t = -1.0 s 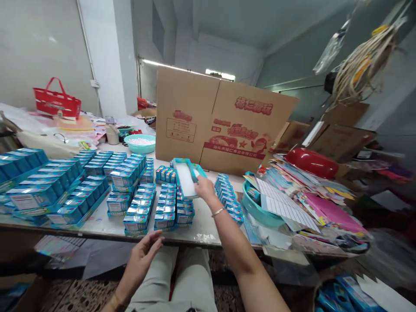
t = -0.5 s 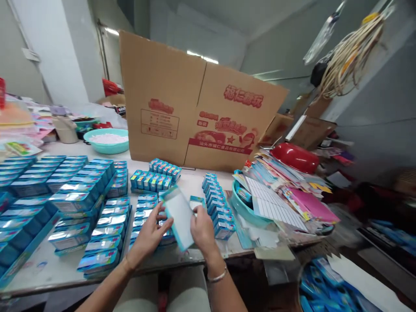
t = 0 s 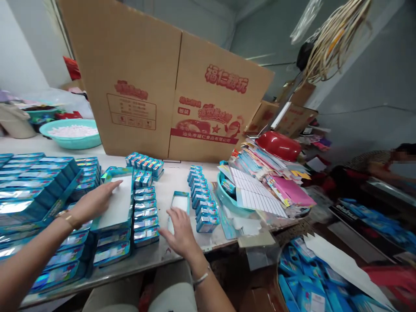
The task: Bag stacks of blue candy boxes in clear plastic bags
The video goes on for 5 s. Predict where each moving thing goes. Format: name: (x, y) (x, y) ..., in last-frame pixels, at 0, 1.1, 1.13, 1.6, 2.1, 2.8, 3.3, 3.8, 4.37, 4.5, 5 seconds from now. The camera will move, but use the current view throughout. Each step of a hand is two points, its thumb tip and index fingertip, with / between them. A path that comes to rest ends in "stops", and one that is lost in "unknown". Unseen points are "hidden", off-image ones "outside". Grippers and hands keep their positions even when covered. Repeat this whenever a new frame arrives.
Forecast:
blue display tray with white inside: (179, 208) (179, 208) (179, 208) (179, 208) (179, 208) (188, 227) (187, 230) stops
stack of blue candy boxes: (206, 214) (211, 207) (210, 206) (183, 217) (187, 216) (188, 231) stops
pair of blue candy boxes: (201, 194) (201, 194) (201, 194) (201, 194) (201, 194) (201, 194) (200, 191) (189, 200) (189, 211) (188, 207) (187, 202)
left hand: (117, 191)/(121, 182) (199, 197)/(201, 191) (196, 196)/(200, 190) (167, 202)/(178, 198) (173, 204)/(179, 198) (174, 208)/(180, 202) (179, 205)/(184, 209) (177, 208)/(172, 201) unknown
right hand: (158, 231)/(164, 212) (224, 203)/(216, 196) (223, 203)/(215, 195) (198, 207)/(192, 200) (200, 204)/(194, 198) (202, 197)/(204, 186) (203, 200)/(198, 185) (190, 206)/(184, 189) (177, 203)/(177, 193) (177, 199)/(178, 189) (184, 249)/(196, 224)

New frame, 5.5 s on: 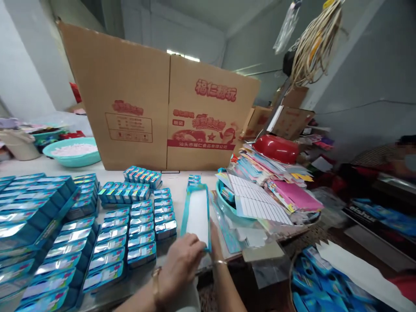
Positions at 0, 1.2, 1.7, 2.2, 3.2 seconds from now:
blue display tray with white inside: (197, 217) (195, 244) (195, 244) (195, 244) (195, 234)
short stack of blue candy boxes: (194, 180) (199, 182) (193, 219) (192, 220) (186, 215)
left hand: (206, 250)/(207, 255) (190, 170)/(204, 175) unknown
right hand: (205, 215)/(199, 209) (210, 176)/(201, 173) (203, 202)/(191, 201) (201, 238)/(208, 216) (180, 207)/(183, 196)

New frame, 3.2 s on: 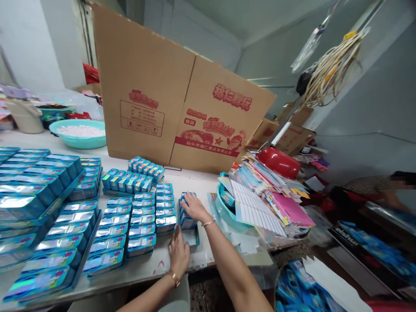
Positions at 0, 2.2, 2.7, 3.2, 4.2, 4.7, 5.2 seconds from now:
stack of clear yellowish plastic bags: hidden hidden hidden hidden (263, 274) (269, 284) outside

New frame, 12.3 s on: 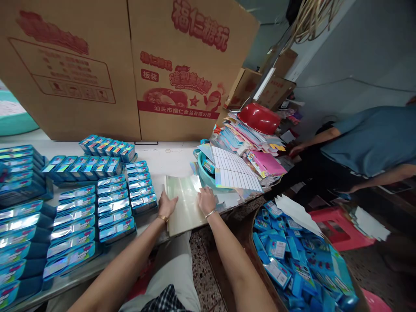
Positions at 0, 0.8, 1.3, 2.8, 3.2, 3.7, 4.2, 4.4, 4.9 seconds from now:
stack of clear yellowish plastic bags: (185, 204) (183, 215) stops
single clear plastic bag: hidden (196, 175) (183, 168) (95, 273) (42, 297) (120, 244) (57, 230) hidden hidden
left hand: (178, 197)/(171, 190) (182, 182)/(179, 164) (153, 150)/(140, 165) (126, 226)/(117, 218) (123, 224)/(136, 206) (118, 203)/(145, 169) outside unknown
right hand: (200, 194)/(199, 191) (212, 180)/(211, 182) (215, 199)/(217, 183) (92, 220)/(128, 212) (128, 207)/(145, 206) (155, 182)/(169, 196) (109, 204)/(132, 189) unknown

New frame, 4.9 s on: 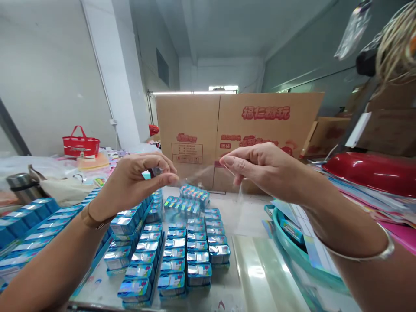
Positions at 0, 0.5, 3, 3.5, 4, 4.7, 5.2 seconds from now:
stack of clear yellowish plastic bags: (268, 276) (268, 276) (267, 270) (275, 268) (271, 266) (266, 272) (266, 272)
single clear plastic bag: (198, 195) (200, 195) hidden hidden hidden (262, 280) outside
left hand: (176, 178)/(172, 180) (179, 159)/(176, 175) (272, 275)/(262, 266) (254, 255)/(254, 256) (252, 254)/(255, 253) (243, 307)/(245, 304) outside/(248, 300)
right hand: (223, 164)/(226, 179) (231, 167)/(231, 174) (290, 279)/(293, 276) (291, 245)/(283, 235) (252, 280)/(249, 270) (276, 275)/(278, 289) outside

